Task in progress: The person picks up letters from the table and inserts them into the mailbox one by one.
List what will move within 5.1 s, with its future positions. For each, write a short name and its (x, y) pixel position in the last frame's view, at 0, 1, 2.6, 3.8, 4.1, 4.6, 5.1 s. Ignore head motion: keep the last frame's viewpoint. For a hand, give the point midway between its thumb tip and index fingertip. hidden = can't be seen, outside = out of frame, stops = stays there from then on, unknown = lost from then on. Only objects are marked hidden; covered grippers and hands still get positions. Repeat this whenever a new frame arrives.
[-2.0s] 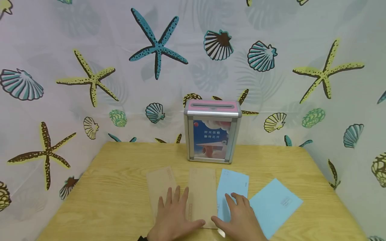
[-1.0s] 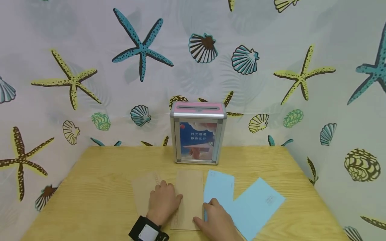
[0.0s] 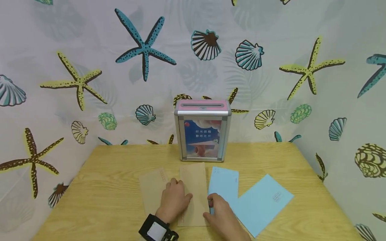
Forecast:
brown paper envelope: (194, 193) (196, 180) (211, 138) (208, 92) (212, 82) (208, 84) (208, 85)
left hand: (188, 188) (186, 168) (196, 150) (197, 100) (200, 91) (198, 90) (197, 92)
right hand: (206, 203) (208, 194) unknown

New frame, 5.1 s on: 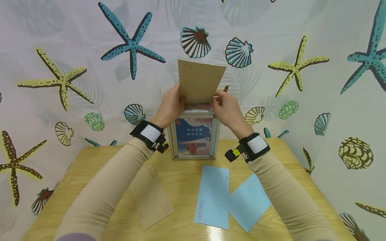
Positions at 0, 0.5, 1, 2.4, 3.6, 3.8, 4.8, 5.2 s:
brown paper envelope: (200, 84) (201, 92) (200, 95) (197, 97) hidden hidden hidden hidden
left hand: (188, 92) (187, 97) (190, 93) (192, 89) (177, 140) (171, 160) (152, 191) (144, 187)
right hand: (209, 98) (211, 92) (209, 96) (213, 92) (196, 155) (192, 168) (185, 204) (181, 207)

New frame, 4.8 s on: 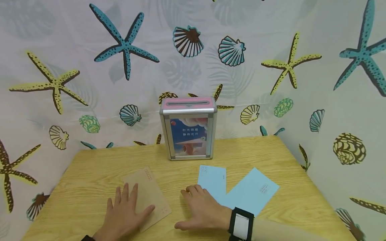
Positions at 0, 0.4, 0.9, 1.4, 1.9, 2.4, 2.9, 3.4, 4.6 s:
brown paper envelope: (147, 196) (147, 196) (147, 196) (150, 200) (152, 201) (151, 199) (154, 191) (154, 178) (176, 63)
left hand: (148, 190) (140, 186) (140, 187) (141, 187) (137, 183) (140, 175) (155, 194) (155, 183) (172, 85)
right hand: (180, 203) (176, 206) (174, 207) (173, 210) (175, 206) (176, 205) (178, 194) (180, 192) (198, 97)

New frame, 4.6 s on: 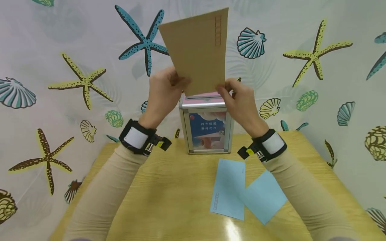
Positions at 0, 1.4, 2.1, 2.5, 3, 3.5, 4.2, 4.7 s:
brown paper envelope: (198, 57) (206, 82) (203, 86) (203, 88) (204, 88) (204, 90) (208, 92) (210, 93)
left hand: (192, 79) (199, 88) (196, 85) (195, 85) (195, 82) (195, 86) (199, 86) (201, 91)

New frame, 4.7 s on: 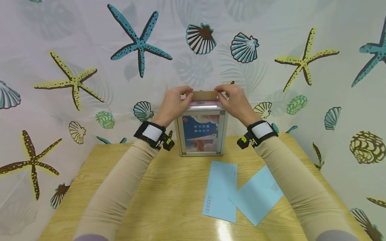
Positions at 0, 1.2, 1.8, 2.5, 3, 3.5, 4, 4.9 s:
light blue envelope: (221, 190) (221, 190) (221, 190) (222, 189) (207, 193) (195, 193) (192, 194) (191, 191)
left hand: (195, 93) (208, 161) (212, 186) (212, 173) (199, 170) (194, 167) (195, 165) (186, 159)
right hand: (216, 93) (230, 160) (232, 191) (226, 207) (216, 211) (205, 209) (203, 209) (208, 200)

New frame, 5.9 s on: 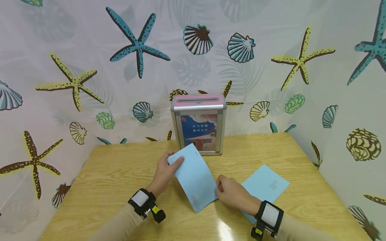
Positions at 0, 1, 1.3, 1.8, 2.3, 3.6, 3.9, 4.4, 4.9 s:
light blue envelope: (195, 177) (195, 154) (197, 147) (206, 124) (206, 88) (197, 78) (195, 80) (198, 87) (198, 94)
left hand: (183, 153) (193, 163) (193, 165) (192, 136) (190, 102) (188, 87) stops
right hand: (216, 185) (214, 170) (213, 164) (216, 137) (219, 103) (212, 89) (211, 84) (213, 83) (213, 88)

